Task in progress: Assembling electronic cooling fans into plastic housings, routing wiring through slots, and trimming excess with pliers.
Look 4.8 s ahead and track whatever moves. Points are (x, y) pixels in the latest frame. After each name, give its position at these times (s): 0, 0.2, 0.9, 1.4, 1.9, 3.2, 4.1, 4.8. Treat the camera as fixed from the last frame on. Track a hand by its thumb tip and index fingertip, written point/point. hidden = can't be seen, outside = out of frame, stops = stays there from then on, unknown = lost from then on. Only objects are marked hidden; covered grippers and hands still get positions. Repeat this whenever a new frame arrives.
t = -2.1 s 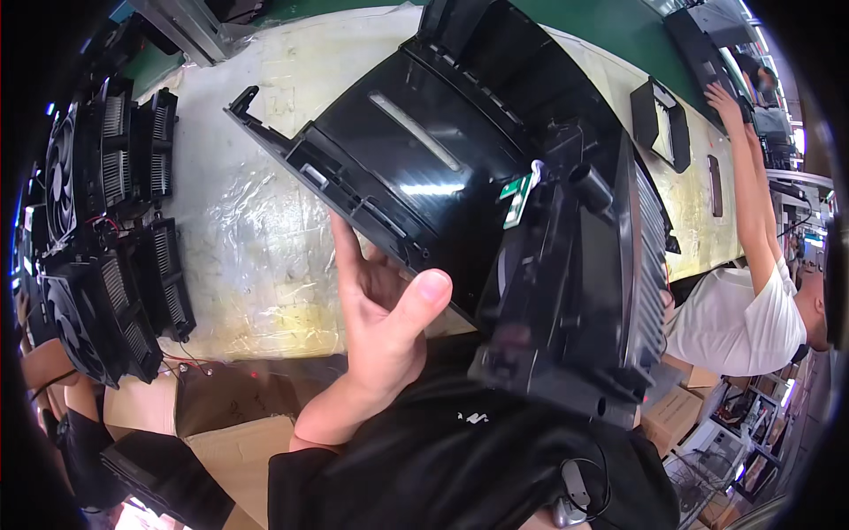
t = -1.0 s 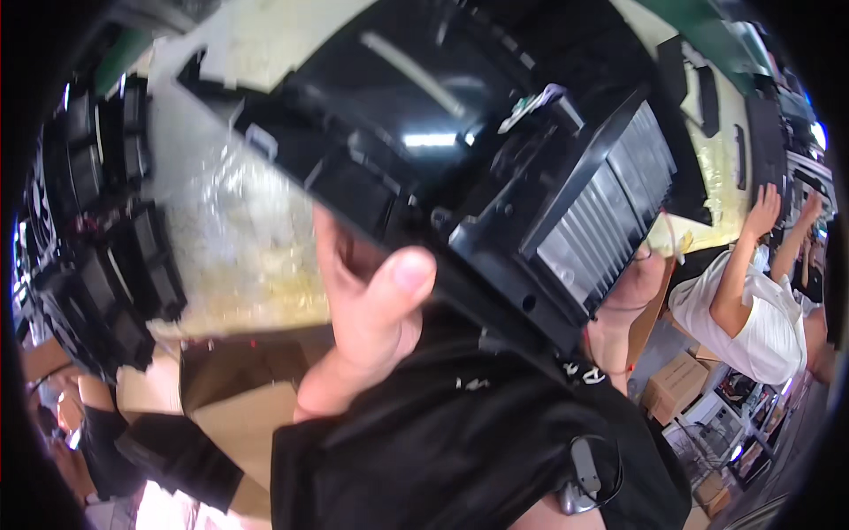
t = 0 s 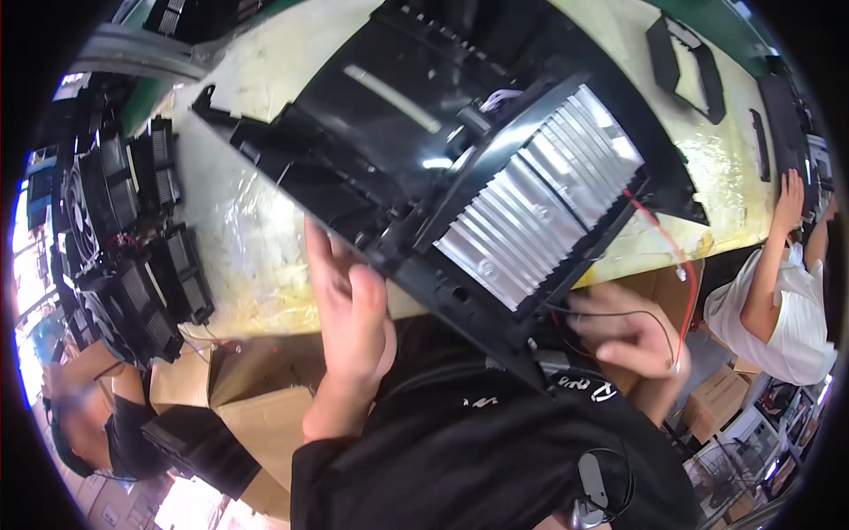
black plastic housing: (418, 139) (414, 129) hidden outside stops
cooling fan with heatsink: (531, 205) (522, 186) hidden outside outside hidden hidden hidden
cooling fan with heatsink: hidden hidden outside outside outside (572, 361) (476, 184) (480, 188)
left hand: (371, 268)/(330, 203) (469, 341)/(401, 227) unknown
right hand: (627, 350)/(600, 301) (712, 210)/(692, 184) unknown

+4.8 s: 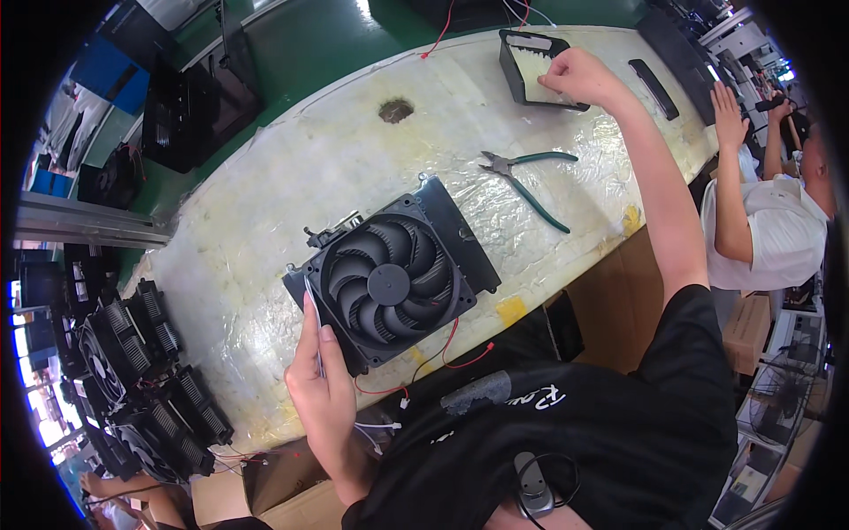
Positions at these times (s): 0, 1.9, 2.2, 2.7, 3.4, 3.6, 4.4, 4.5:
cooling fan with heatsink: (390, 281) (358, 303) (356, 307) (358, 305) (354, 313) stops
white zip tie: hidden (323, 282) (316, 301) (322, 297) (340, 319) (340, 322) (334, 327) (342, 323)
left hand: (323, 331)/(307, 294) (326, 333)/(322, 311) (325, 334)/(319, 312) (326, 332)/(321, 311) (353, 354)/(340, 322) (352, 354)/(338, 323) (340, 341)/(340, 331) (343, 342)/(337, 328)
right hand: (540, 82)/(557, 89) (283, 234)/(291, 234) (274, 245)/(282, 240) (286, 252)/(294, 252) (343, 304)/(336, 302) (355, 304)/(343, 303) unknown

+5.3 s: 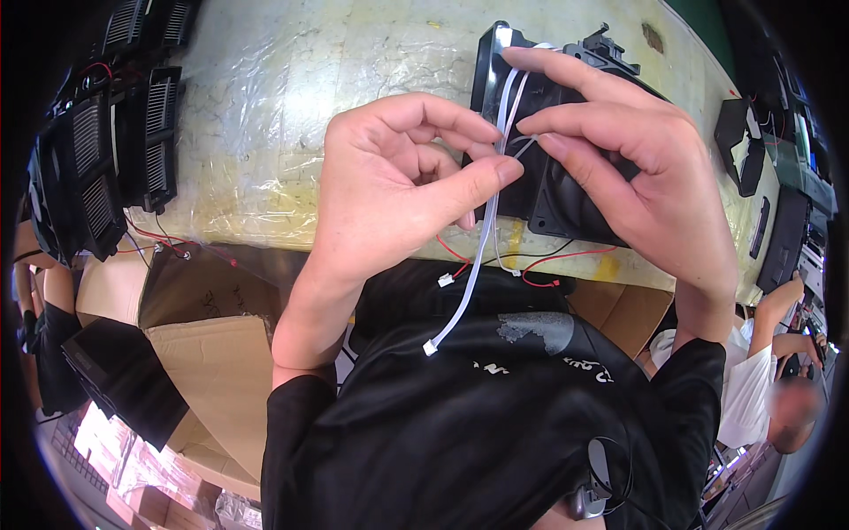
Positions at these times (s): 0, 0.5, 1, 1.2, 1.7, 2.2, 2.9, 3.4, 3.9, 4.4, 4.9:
green-handled cutting pliers: (695, 183) (695, 183) (695, 183) (695, 183) (695, 183) (695, 183) (695, 183) (695, 183) (695, 183) (695, 183) (728, 212)
white zip tie: (520, 146) (522, 145) (523, 157) (522, 157) (524, 157) (533, 158) (526, 155) (532, 185) (528, 195) (487, 168) (504, 131)
left hand: (498, 170)/(490, 134) (503, 166)/(491, 125) (511, 174)/(498, 116) (514, 172)/(493, 102) (518, 170)/(494, 97) (517, 167)/(492, 108) (502, 169)/(507, 132) (504, 189)/(520, 170) (488, 171)/(516, 148) (475, 159)/(490, 144) (485, 131)/(480, 123)
right hand: (568, 140)/(545, 124) (564, 138)/(552, 127) (560, 154)/(557, 148) (560, 151)/(560, 142) (559, 154)/(558, 146) (561, 147)/(562, 145) (567, 149)/(566, 144) (570, 193)/(573, 184) (561, 246)/(572, 234) (693, 195)/(724, 176) (702, 212)/(722, 183)

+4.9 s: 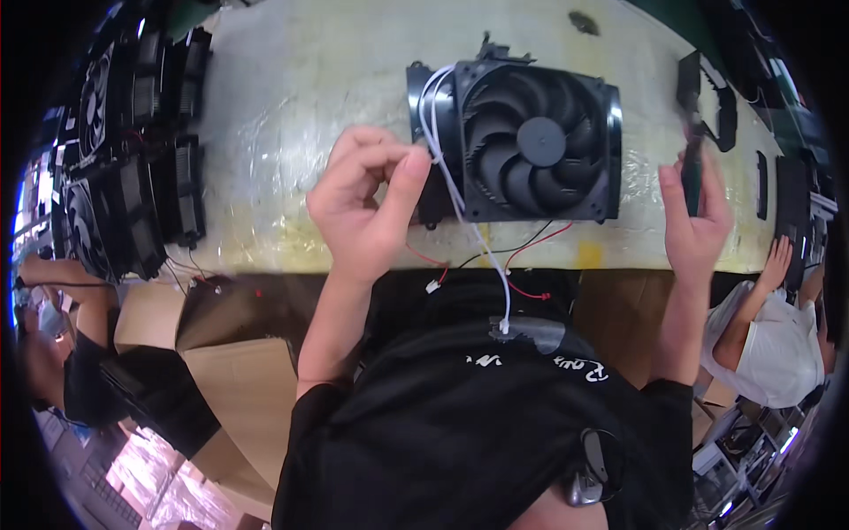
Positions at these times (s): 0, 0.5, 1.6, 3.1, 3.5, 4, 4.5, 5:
cooling fan with heatsink: (531, 143) (531, 143) (531, 143) (713, 210) (680, 213) (577, 174) (556, 153) (550, 154)
black plastic housing: hidden hidden hidden (421, 27) (431, 75) (394, 61) (396, 66) (397, 69)
green-handled cutting pliers: (692, 166) (503, 176) (657, 158) stops
left hand: (417, 161)/(412, 155) (416, 172)/(413, 167) (326, 293)/(316, 277) (492, 122)/(370, 81) (319, 64)/(316, 73) (374, 132)/(310, 101) (365, 150)/(315, 103) (356, 150)/(320, 102)
right hand: (664, 175)/(674, 138) (580, 200)/(495, 142) (491, 218)/(450, 168) (725, 272)/(753, 226) (738, 250)/(715, 205) (689, 195)/(633, 146) (660, 173)/(603, 123) (644, 172)/(595, 129)

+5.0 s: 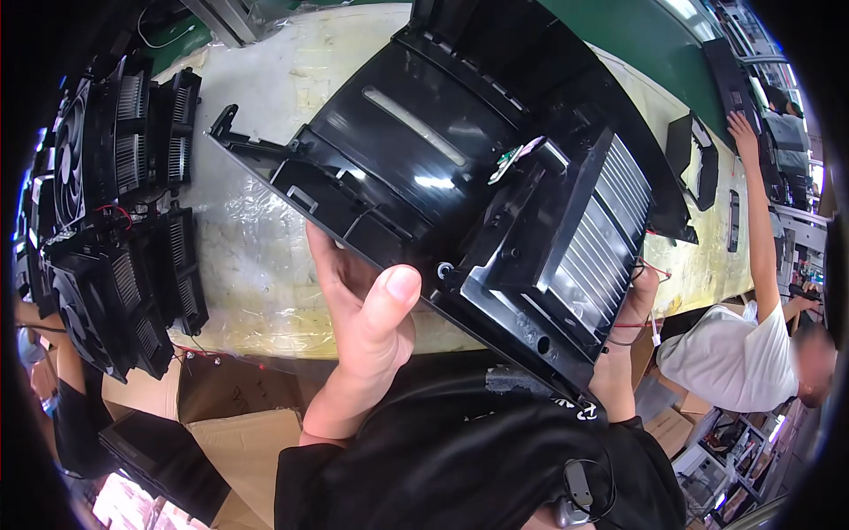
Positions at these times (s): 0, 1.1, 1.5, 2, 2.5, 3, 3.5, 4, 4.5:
cooling fan with heatsink: (570, 252) (558, 233) (523, 217) hidden (718, 32) (749, 53) (749, 53) (749, 53) hidden
black plastic housing: (431, 152) (435, 162) (440, 148) (729, 38) (659, 31) (664, 32) (664, 32) (664, 32) hidden
cooling fan with heatsink: outside outside outside outside outside outside outside hidden (774, 297)
left hand: (410, 267)/(341, 177) (393, 220)/(342, 167) (475, 342)/(413, 251) outside outside outside outside (665, 40)/outside (630, 317)/(594, 249)
right hand: (646, 264)/(608, 221) (623, 261)/(588, 218) (675, 265)/(655, 235) (769, 104)/(749, 85) (699, 49)/(692, 47) (740, 83)/(731, 71) (730, 109)/(723, 97) unknown

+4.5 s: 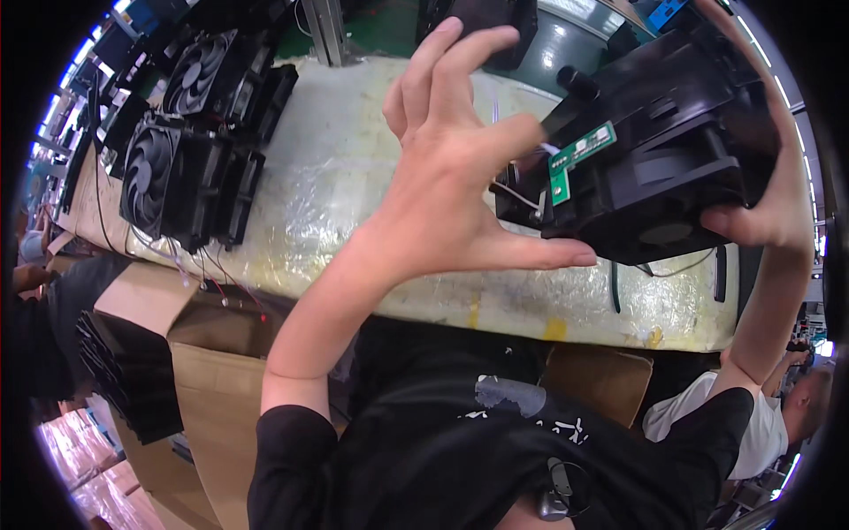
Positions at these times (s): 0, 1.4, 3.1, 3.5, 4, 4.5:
cooling fan with heatsink: (650, 159) (509, 237) (511, 233) (512, 234) (503, 237) (503, 237)
white zip tie: hidden hidden (485, 213) (472, 223) (466, 240) (469, 240)
left hand: (566, 232)/(516, 156) (438, 246)/(448, 221) (444, 257)/(451, 229) (444, 258)/(451, 232) (448, 280)/(458, 242) (454, 260)/(454, 252)
right hand: (714, 208)/(684, 26) (656, 208)/(665, 214) (510, 172)/(514, 179) (495, 196)/(494, 195) (483, 239)/(484, 230) (503, 244)/(489, 231)

